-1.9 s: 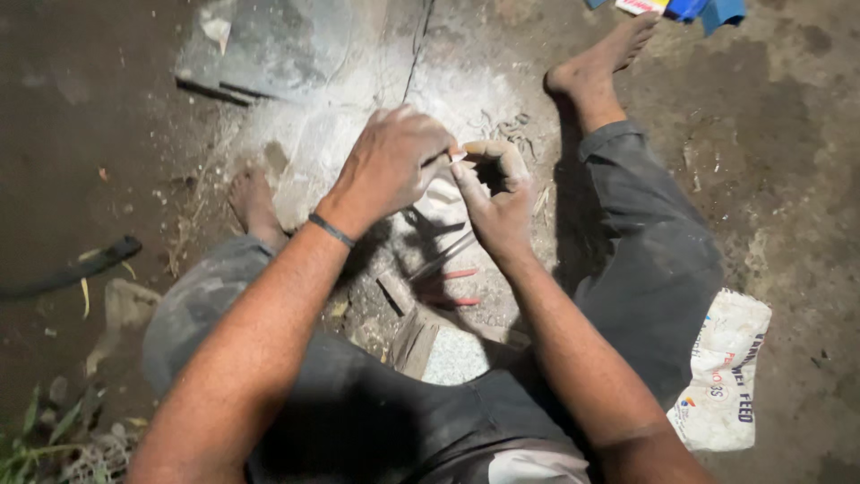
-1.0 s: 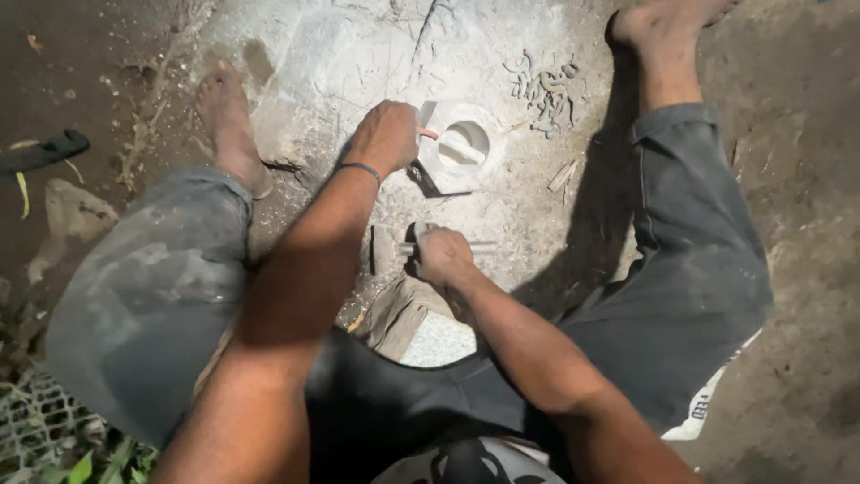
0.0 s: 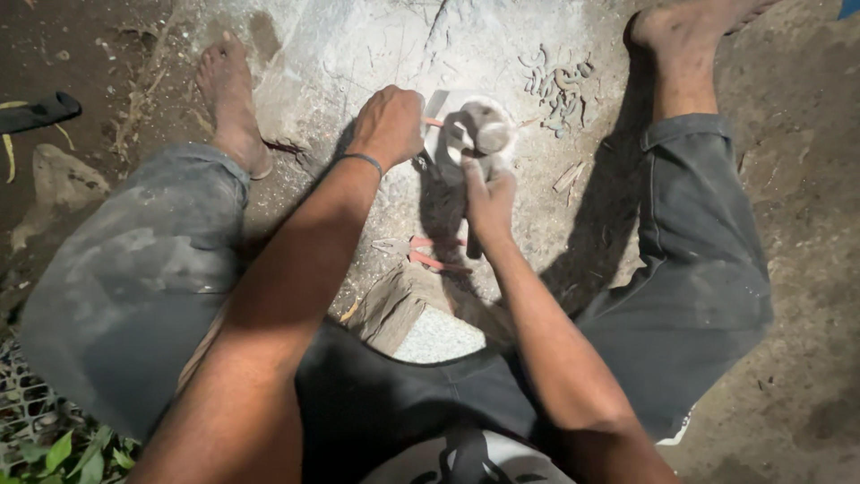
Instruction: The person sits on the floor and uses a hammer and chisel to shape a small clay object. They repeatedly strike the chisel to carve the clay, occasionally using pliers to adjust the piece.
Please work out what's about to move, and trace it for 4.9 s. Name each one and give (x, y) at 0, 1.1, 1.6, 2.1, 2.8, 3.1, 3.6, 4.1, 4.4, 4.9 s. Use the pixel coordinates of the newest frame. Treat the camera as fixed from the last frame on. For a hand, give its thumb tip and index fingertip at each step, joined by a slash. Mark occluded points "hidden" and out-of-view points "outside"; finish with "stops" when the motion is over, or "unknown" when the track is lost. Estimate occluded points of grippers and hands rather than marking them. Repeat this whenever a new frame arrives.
metal-handled hammer: (482, 151) (459, 252) stops
red-handled pliers: (422, 251) (422, 251) (422, 251) (422, 251) (426, 260) (427, 254) (458, 229) (467, 162) (469, 156) (419, 266)
small copper-colored tube: (433, 122) (540, 192) (494, 143) (498, 143) outside outside outside outside (462, 12) (445, 95)
left hand: (409, 127)/(411, 122) (496, 183)/(494, 137) (466, 72)/(441, 65) (460, 150)/(502, 131) outside/(429, 8) outside outside (455, 2)/outside (466, 23)/(480, 4) (432, 87)/(456, 76)
right hand: (467, 156)/(465, 168) (535, 206)/(544, 188) (486, 181)/(489, 176) (495, 149)/(504, 156) (443, 280)/(454, 261) (446, 272)/(453, 270) (443, 258)/(446, 257) (453, 214)/(441, 199) (452, 203)/(445, 198) (428, 243)/(430, 215)

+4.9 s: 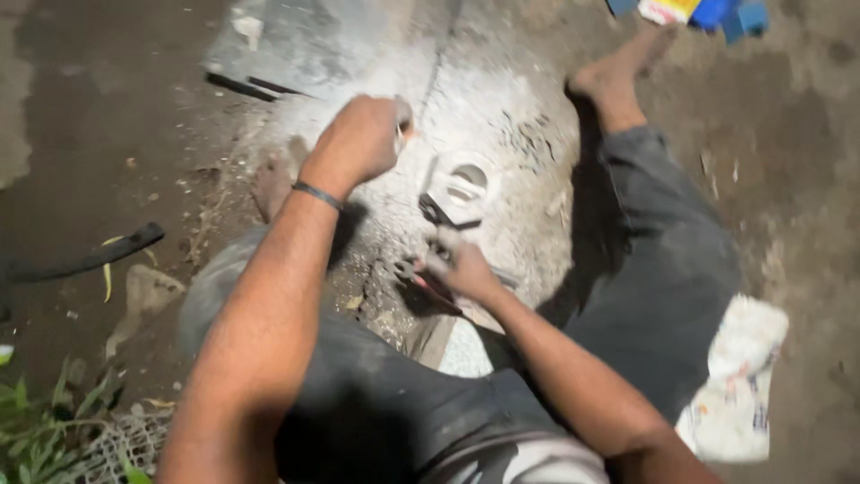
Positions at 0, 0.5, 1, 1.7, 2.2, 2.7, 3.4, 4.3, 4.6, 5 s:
metal-handled hammer: (486, 272) (486, 272) (486, 272) (486, 272) (486, 272) hidden hidden (443, 259) (458, 264) (451, 229)
small copper-colored tube: hidden hidden hidden hidden (476, 178) (430, 161) (484, 196) (411, 150) (430, 166) (427, 181)
white printed feed sack: (736, 380) (736, 380) (720, 355) (736, 358) (736, 358) (736, 358) (736, 358) (736, 358) (736, 358) hidden
left hand: (396, 129)/(409, 118) (400, 166)/(412, 129) (389, 185)/(387, 157) (407, 170)/(403, 140) (461, 188)/(464, 150) (428, 100)/(438, 115) (494, 170)/(479, 188) (387, 158)/(399, 148) (412, 176)/(410, 171) (411, 192)/(410, 189)
right hand: (428, 256)/(426, 236) (690, 227)/(671, 228) (666, 315)/(677, 317) (518, 203)/(545, 195) (485, 189)/(498, 179) (450, 174)/(455, 174) (484, 204)/(456, 209) (440, 283)/(448, 274) (462, 281)/(469, 260) (461, 250)/(473, 254)

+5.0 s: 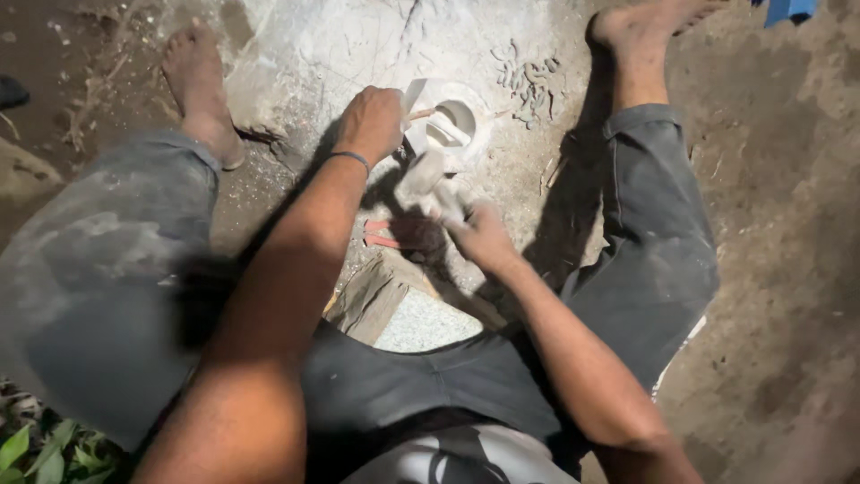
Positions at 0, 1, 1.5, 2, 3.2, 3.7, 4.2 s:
metal-handled hammer: (438, 192) (466, 124) (470, 120) (492, 115) (556, 139) (552, 154) (529, 156)
left hand: (397, 122)/(397, 118) (392, 128)/(394, 122) (396, 123)/(398, 118) (408, 137)/(397, 125) (403, 133)/(399, 126) (394, 131)/(399, 123) (395, 129)/(398, 127)
right hand: (443, 222)/(454, 227) (456, 147)/(450, 160) (464, 142)/(465, 163) (483, 140)/(476, 148) (510, 164)/(504, 162) (515, 175)/(505, 158) (480, 165)/(479, 163)

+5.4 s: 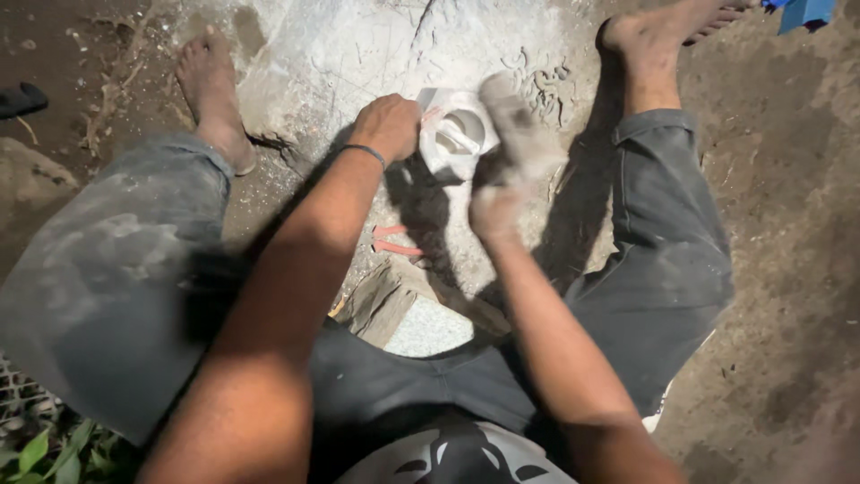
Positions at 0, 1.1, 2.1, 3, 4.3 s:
metal-handled hammer: (511, 148) (443, 247) (443, 247) (443, 247) (525, 201)
small copper-colored tube: (429, 116) (505, 135) hidden (524, 210) (438, 129)
left hand: (403, 126)/(408, 125) (490, 151)/(492, 149) (425, 85)/(409, 42) (516, 226)/(528, 212) (415, 129)/(414, 125)
right hand: (487, 158)/(489, 147) (511, 170)/(512, 151) (468, 154)/(477, 152) (537, 223)/(530, 209) (475, 184)/(470, 182)

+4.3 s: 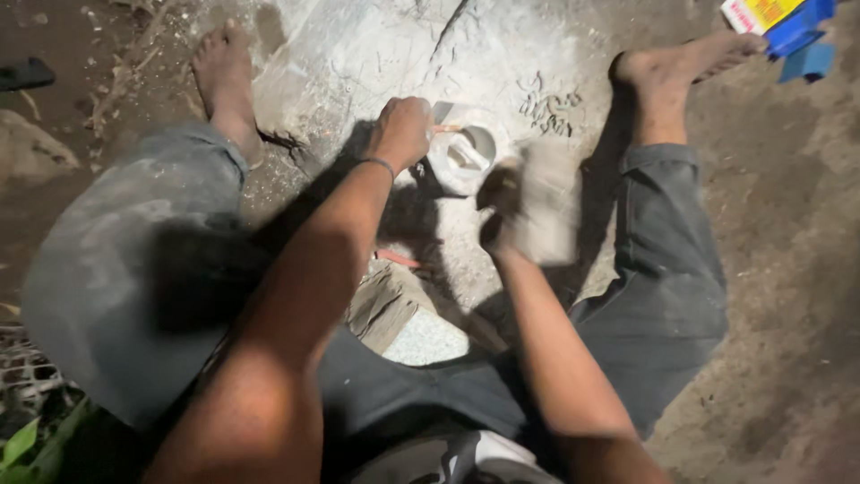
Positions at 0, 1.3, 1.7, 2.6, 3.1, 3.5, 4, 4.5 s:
metal-handled hammer: (532, 204) (546, 131) (458, 156) (539, 122) (526, 122) (467, 145) (464, 158) (616, 160)
small copper-colored tube: (445, 129) (428, 135) (430, 134) (435, 132) (437, 136) stops
right hand: (483, 185)/(478, 182) (519, 154)/(509, 181) (440, 174)/(451, 197) (508, 159)/(501, 171) (501, 155)/(504, 179) (459, 171)/(464, 185) (449, 177)/(457, 193) (526, 185)/(524, 187)

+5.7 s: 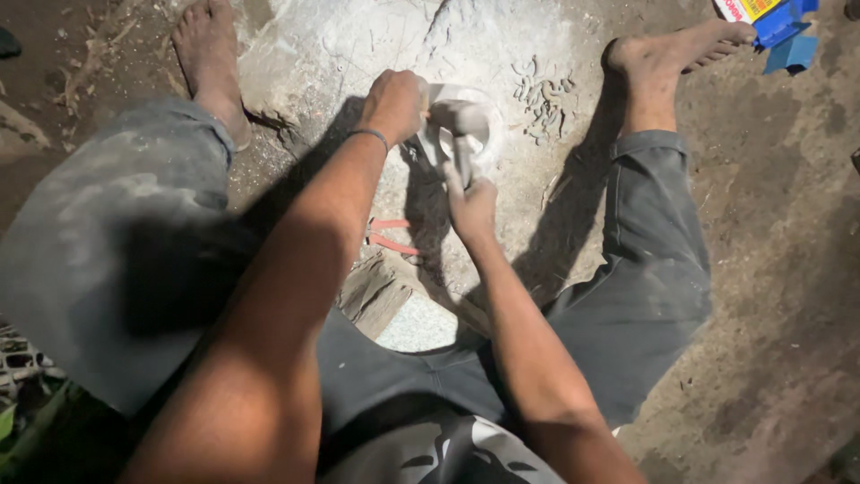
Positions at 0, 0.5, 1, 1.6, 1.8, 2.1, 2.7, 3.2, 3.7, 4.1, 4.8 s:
metal-handled hammer: (462, 142) (466, 141) (464, 146) (465, 160) (458, 197) (435, 226) stops
small copper-colored tube: hidden (431, 109) (432, 110) (434, 112) (461, 103) (526, 167) (518, 146) (476, 142) (506, 138) (553, 131) (592, 132)
left hand: (415, 111)/(424, 106) (426, 108)/(424, 107) (420, 115)/(417, 114) (419, 115)/(410, 113) (445, 116)/(441, 121) (508, 180)/(502, 191) (438, 57)/(422, 24) (485, 74)/(471, 33) (470, 80)/(458, 59) (548, 136)/(553, 121) (574, 145)/(586, 129)
right hand: (458, 162)/(463, 163) (464, 164)/(471, 179) (458, 164)/(468, 181) (461, 198)/(480, 215) (474, 236)/(490, 233) (536, 192)/(524, 181) (509, 143)/(515, 143) (488, 154)/(496, 149) (484, 163)/(490, 163) (550, 146)/(563, 141) (588, 150)/(603, 138)

